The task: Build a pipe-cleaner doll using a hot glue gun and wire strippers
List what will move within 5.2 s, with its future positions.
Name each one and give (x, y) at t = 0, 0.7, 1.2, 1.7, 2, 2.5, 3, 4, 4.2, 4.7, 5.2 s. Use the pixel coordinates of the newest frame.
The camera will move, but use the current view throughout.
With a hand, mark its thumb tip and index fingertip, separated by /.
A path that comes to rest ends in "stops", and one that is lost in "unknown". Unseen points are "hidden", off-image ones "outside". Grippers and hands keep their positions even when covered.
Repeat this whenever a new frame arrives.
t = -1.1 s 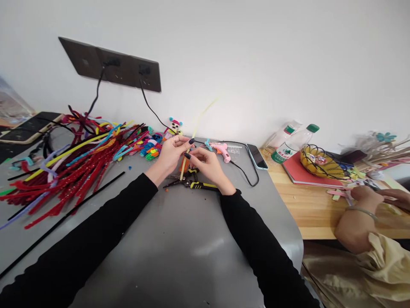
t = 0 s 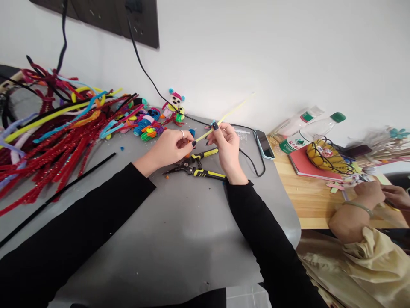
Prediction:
pale yellow pipe cleaner: (223, 118) (228, 115) (227, 113) (250, 152) (247, 140) (248, 141) (250, 148) (255, 151) (256, 152) (242, 145) (216, 134)
left hand: (194, 145)/(193, 147) (193, 143)/(191, 147) (192, 143)/(189, 148) (189, 141)/(186, 146) (193, 132)/(185, 143) (199, 133)/(192, 136) (198, 130)/(191, 133) (195, 136)/(196, 137) (193, 135)/(194, 137) (189, 131)/(193, 135) (188, 128)/(190, 131)
right hand: (215, 123)/(214, 130) (198, 134)/(200, 137) (197, 136)/(200, 139) (192, 140)/(196, 147) (199, 134)/(199, 137) (200, 132)/(201, 133) (198, 133)/(201, 138) (201, 134)/(202, 138) (200, 133)/(202, 138) (201, 132)/(203, 132) (206, 134)/(201, 130)

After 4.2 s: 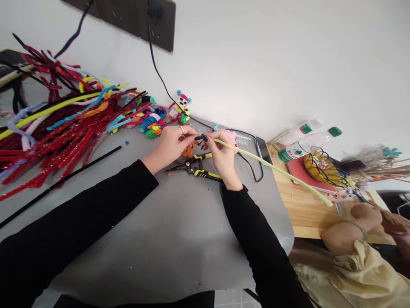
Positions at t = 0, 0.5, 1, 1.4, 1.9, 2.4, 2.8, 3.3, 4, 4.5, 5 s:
pale yellow pipe cleaner: (256, 157) (244, 150) (220, 138) (241, 149) (239, 153) (239, 154) (236, 159) (235, 157) (235, 159) (232, 161) (232, 163)
left hand: (197, 137)/(198, 139) (194, 133)/(197, 137) (193, 130)/(195, 132) (197, 134)/(199, 136) (197, 133)/(195, 134) (197, 137)/(196, 140) (202, 140)/(197, 144) (202, 130)/(196, 136) (203, 134)/(197, 136) stops
right hand: (205, 136)/(205, 141) (206, 134)/(207, 134) (210, 137)/(206, 132) (209, 137)/(202, 136) (206, 137)/(200, 138) (206, 137)/(201, 138) (203, 141)/(201, 146) (205, 139)/(199, 137) (205, 140)/(199, 141) (202, 142)/(194, 139) (202, 141)/(194, 140)

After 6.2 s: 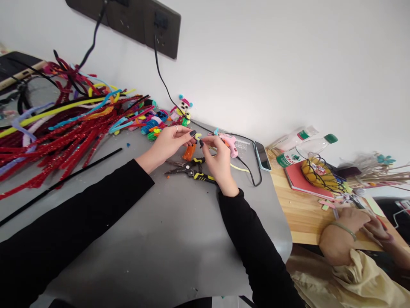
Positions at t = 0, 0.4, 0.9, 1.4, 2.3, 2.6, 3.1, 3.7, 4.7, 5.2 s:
pale yellow pipe cleaner: (234, 167) (233, 164) (233, 163) (233, 163) (231, 168) (230, 170) (200, 145) (203, 141) (212, 156) (214, 150)
black and yellow wire strippers: (192, 171) (192, 171) (192, 171) (192, 171) (192, 171) (192, 171) (192, 171) (193, 171) (205, 151) (207, 150)
left hand: (199, 134)/(195, 136) (199, 137)/(192, 141) (202, 140)/(192, 144) (201, 143)/(193, 147) (199, 145)/(193, 148) (197, 145)/(193, 148) (182, 128)/(182, 133) (167, 107)/(164, 115) (186, 116)/(181, 126) (186, 119)/(181, 128)
right hand: (205, 145)/(201, 143) (202, 146)/(197, 146) (202, 145)/(198, 147) (203, 145)/(199, 149) (201, 148)/(203, 156) (200, 150)/(201, 156) (198, 155)/(205, 162) (206, 180)/(199, 158) (203, 165)/(206, 155) (202, 161)/(205, 156)

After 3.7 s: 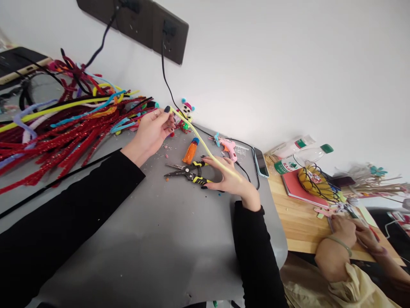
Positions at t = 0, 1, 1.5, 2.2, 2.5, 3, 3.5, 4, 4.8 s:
pale yellow pipe cleaner: (204, 145) (213, 160) (215, 154) (214, 135) (218, 139) (212, 148) stops
black and yellow wire strippers: (192, 175) (205, 155) (207, 154) (208, 155) (207, 155) (208, 154) (228, 152) (228, 173) (203, 190)
left hand: (170, 110)/(167, 118) (189, 120)/(183, 129) (189, 123)/(183, 131) (196, 130)/(191, 136) (195, 131)/(191, 136) (194, 128)/(190, 135) (185, 130)/(182, 133) (183, 130)/(183, 125) (182, 137)/(186, 136)
right hand: (205, 184)/(199, 161) (203, 168)/(207, 158) (202, 165)/(205, 160) (202, 164)/(203, 162) (202, 164)/(203, 164) (203, 163)/(204, 165) (221, 162)/(218, 155) (237, 192)/(215, 173) (231, 153)/(234, 150)

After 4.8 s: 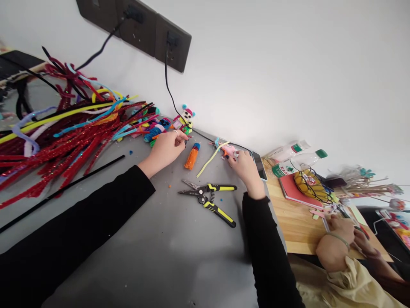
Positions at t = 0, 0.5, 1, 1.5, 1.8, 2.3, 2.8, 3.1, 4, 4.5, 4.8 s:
pale yellow pipe cleaner: (212, 155) (212, 155) (212, 155) (212, 140) (171, 69) (155, 76) (126, 112) (108, 127) stops
pink hot glue gun: (229, 151) (234, 145) (240, 133) (232, 132) (235, 136) (235, 138) (237, 137) (235, 138) (232, 138) stops
orange and blue pipe-cleaner doll body: (192, 157) (192, 157) (192, 157) (192, 157) (192, 157) (192, 157) (192, 157) (196, 156) (197, 139) (196, 141) (195, 142)
left hand: (183, 144)/(187, 142) (195, 161)/(188, 155) (197, 151)/(193, 150) (205, 156)/(205, 159) (166, 120)/(167, 121) (132, 103)/(133, 93) (122, 124)/(108, 107) (190, 157)/(183, 152) (199, 137)/(196, 142) (194, 140)/(198, 141) (191, 138)/(198, 141)
right hand: (230, 158)/(234, 155) (233, 152)/(238, 148) (238, 143)/(247, 136) (228, 143)/(240, 135) (232, 145)/(243, 140) (232, 146)/(242, 143) (231, 145)/(241, 141) (230, 146)/(239, 142) stops

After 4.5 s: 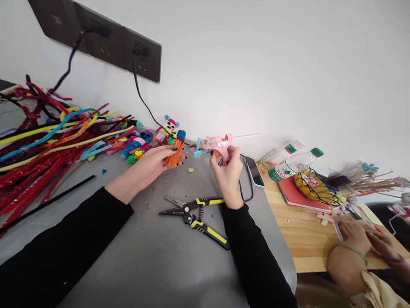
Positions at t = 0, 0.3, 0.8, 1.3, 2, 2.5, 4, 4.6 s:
pink hot glue gun: (217, 144) (217, 145) (216, 146) (213, 147) (210, 147) (208, 148) (210, 145) (213, 145)
left hand: (176, 150)/(181, 151) (172, 149)/(181, 151) (184, 155)/(184, 152) (185, 159)/(179, 154) (183, 162)/(179, 154) (185, 161)/(179, 153) (181, 164)/(179, 154) (180, 159)/(177, 151)
right hand: (214, 155)/(225, 150) (214, 154)/(224, 150) (214, 155)/(223, 151) (212, 156)/(220, 151) (213, 157)/(218, 151) (212, 156)/(216, 152) (213, 154)/(218, 151) (214, 155)/(220, 150)

